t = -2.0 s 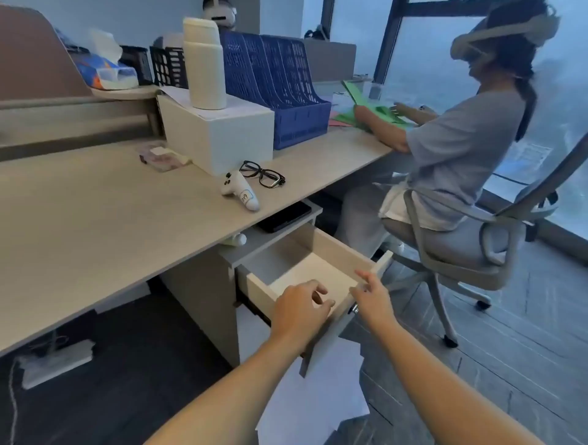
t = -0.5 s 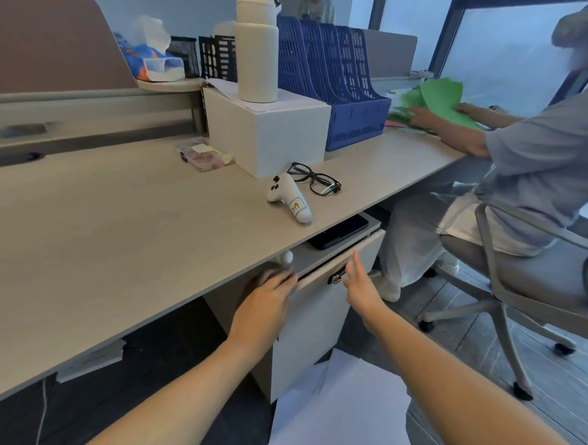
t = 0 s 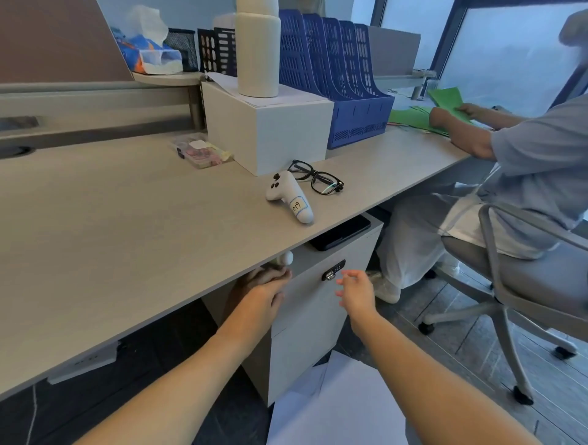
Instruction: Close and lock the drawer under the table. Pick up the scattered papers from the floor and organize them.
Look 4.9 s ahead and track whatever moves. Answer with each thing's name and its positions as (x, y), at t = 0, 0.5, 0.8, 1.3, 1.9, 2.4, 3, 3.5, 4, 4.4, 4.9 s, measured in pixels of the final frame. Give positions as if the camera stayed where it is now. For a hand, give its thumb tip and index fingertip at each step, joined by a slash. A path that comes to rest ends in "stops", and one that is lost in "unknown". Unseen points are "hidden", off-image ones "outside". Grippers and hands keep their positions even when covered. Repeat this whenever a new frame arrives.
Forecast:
stack of white papers: (338, 408) (338, 408) (338, 408) (338, 408) (338, 408) (338, 408) (338, 408) (345, 433) (340, 433) (336, 437) (341, 434)
left hand: (283, 291)/(291, 273) (283, 293)/(291, 272) (283, 295)/(291, 273) (284, 292)/(291, 271) (298, 293)/(311, 287) (384, 264)/(388, 256) (362, 345)/(365, 330) (329, 421)/(324, 391) (314, 429)/(304, 396) (311, 425)/(299, 409) (302, 427)/(299, 429)
right hand: (348, 278)/(341, 272) (328, 273)/(322, 286) (330, 275)/(328, 286) (331, 275)/(336, 278) (329, 292)/(340, 274) (395, 260)/(397, 250) (388, 342)/(399, 332) (382, 429)/(401, 433) (375, 433)/outside (393, 425)/(391, 433) (422, 416)/(419, 416)

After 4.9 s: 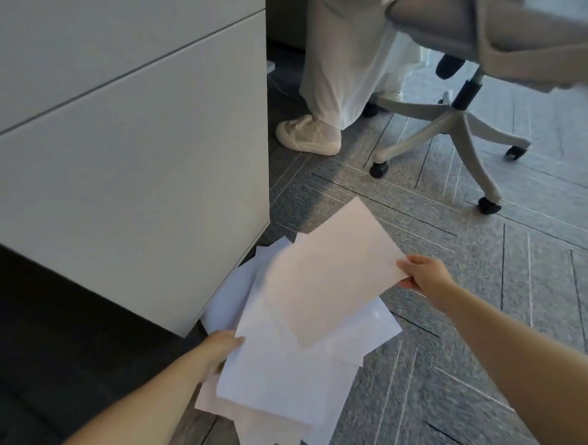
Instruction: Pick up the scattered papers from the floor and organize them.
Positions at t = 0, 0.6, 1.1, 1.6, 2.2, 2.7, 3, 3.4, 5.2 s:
stack of white papers: (299, 330) (299, 344) (295, 340) (295, 348) (296, 356) (295, 351) (299, 351) (299, 353) (307, 343)
left hand: (244, 341)/(243, 344) (278, 348)/(262, 336) (231, 336)/(215, 344) (249, 339)/(232, 336) (260, 360)/(252, 350) (243, 338)/(233, 322) (265, 337)/(255, 320) (247, 344)/(215, 337) (257, 322)/(243, 303)
right hand: (400, 263)/(397, 264) (318, 290)/(331, 284) (368, 315)/(384, 314) (348, 344)/(346, 344) (355, 340)/(377, 350) (354, 324)/(345, 331) (324, 329)/(337, 323) (350, 351)/(351, 345) unknown

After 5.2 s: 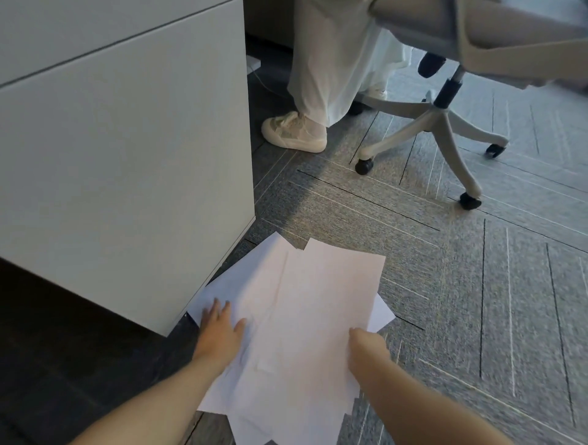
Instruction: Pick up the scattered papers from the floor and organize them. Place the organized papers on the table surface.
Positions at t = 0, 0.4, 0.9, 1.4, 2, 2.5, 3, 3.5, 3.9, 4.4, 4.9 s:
stack of white papers: (292, 338) (288, 333) (297, 341) (292, 338) (272, 354) (277, 356) (280, 355) (280, 345) (301, 318) (459, 84) hidden
left hand: (242, 318)/(227, 300) (247, 334)/(238, 313) (237, 312)/(219, 300) (224, 318)/(221, 316) (225, 352)/(200, 351) (248, 339)/(215, 348) (247, 341)/(240, 339) (252, 320)/(253, 322) (275, 299)/(276, 297) (401, 29)/(394, 40) unknown

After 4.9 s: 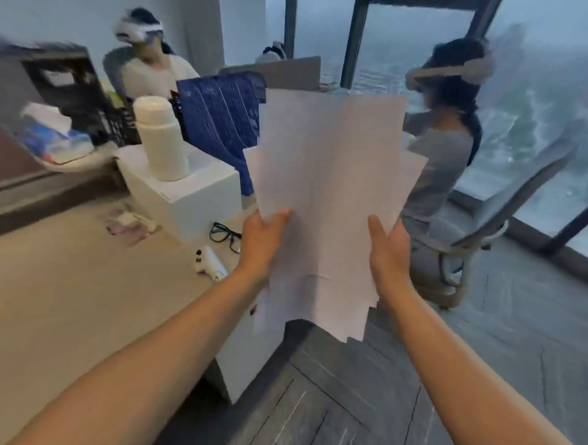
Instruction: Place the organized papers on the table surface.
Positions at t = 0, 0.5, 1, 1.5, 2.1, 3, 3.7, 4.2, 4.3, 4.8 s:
stack of white papers: (329, 213) outside outside outside outside outside outside outside outside outside
left hand: (291, 208)/(296, 207) outside outside outside outside outside outside outside outside outside
right hand: (374, 215)/(374, 204) outside outside outside outside outside outside outside outside outside

